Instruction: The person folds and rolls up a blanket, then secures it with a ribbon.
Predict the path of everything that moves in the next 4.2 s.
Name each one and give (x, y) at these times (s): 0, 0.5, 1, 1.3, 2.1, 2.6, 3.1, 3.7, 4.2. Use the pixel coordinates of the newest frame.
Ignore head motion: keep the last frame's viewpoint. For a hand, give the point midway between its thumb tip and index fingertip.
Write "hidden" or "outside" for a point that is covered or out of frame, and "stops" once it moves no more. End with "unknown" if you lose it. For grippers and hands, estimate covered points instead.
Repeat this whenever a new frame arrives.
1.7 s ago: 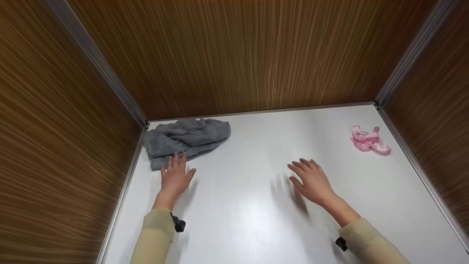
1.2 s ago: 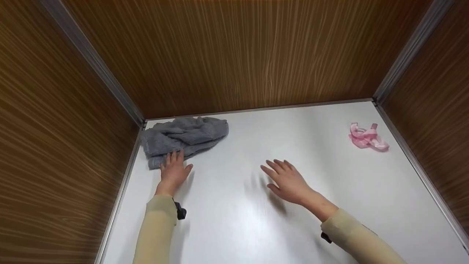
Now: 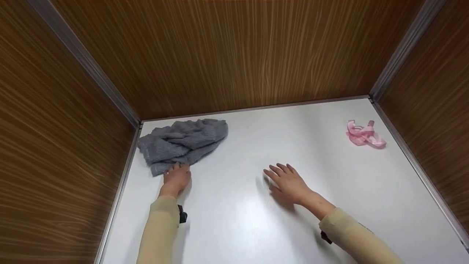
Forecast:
gray checkered blanket: (182, 144) (208, 150) (233, 159) (240, 162) (246, 164) (251, 167) (246, 167) (246, 168) (248, 165)
left hand: (192, 165) (212, 175) (232, 185) (240, 189) (242, 159) (257, 163) (232, 167) (203, 165) (185, 157)
right hand: (271, 177) (273, 168) (271, 157) (275, 160) (283, 166) (279, 177) (286, 183) (308, 171) (329, 149)

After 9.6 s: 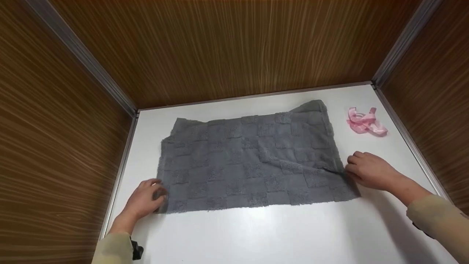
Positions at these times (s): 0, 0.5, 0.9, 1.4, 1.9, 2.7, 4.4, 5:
gray checkered blanket: (251, 162) (251, 162) (251, 166) (250, 169) stops
left hand: (170, 192) (189, 184) (186, 190) (184, 196) (182, 191) (186, 166) unknown
right hand: (353, 172) (328, 176) (331, 182) (332, 186) (328, 176) (320, 149) (328, 135) (329, 132)

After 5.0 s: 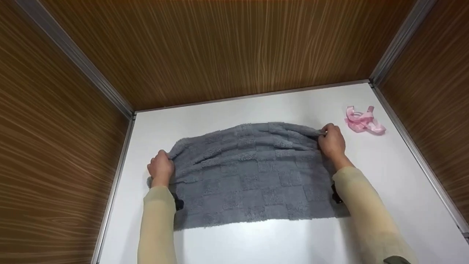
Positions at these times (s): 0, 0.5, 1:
left hand: (172, 156) (168, 148) (168, 148)
right hand: (326, 132) (322, 125) (325, 119)

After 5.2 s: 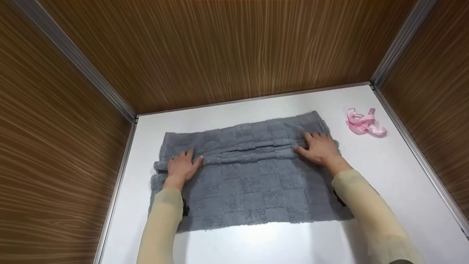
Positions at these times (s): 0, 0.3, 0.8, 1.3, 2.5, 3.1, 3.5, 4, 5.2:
gray checkered blanket: (248, 174) (248, 173) (247, 172) (247, 172) (247, 171) (248, 173) (248, 171) (244, 159) (245, 167)
left hand: (202, 152) (212, 151) unknown
right hand: (303, 141) (292, 140) (289, 136) (279, 148) (287, 147) (307, 168) (303, 162) (298, 147) (330, 183)

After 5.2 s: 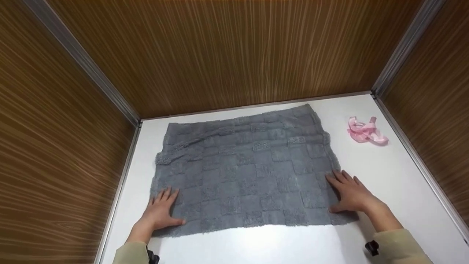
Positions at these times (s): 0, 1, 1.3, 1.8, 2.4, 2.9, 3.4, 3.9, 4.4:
left hand: (186, 202) (184, 213) (184, 212) (185, 178) (183, 171) (184, 174) (183, 185) (171, 203) (165, 231)
right hand: (331, 190) (337, 201) (336, 198) (318, 155) (314, 150) (314, 153) (319, 166) (333, 182) (350, 214)

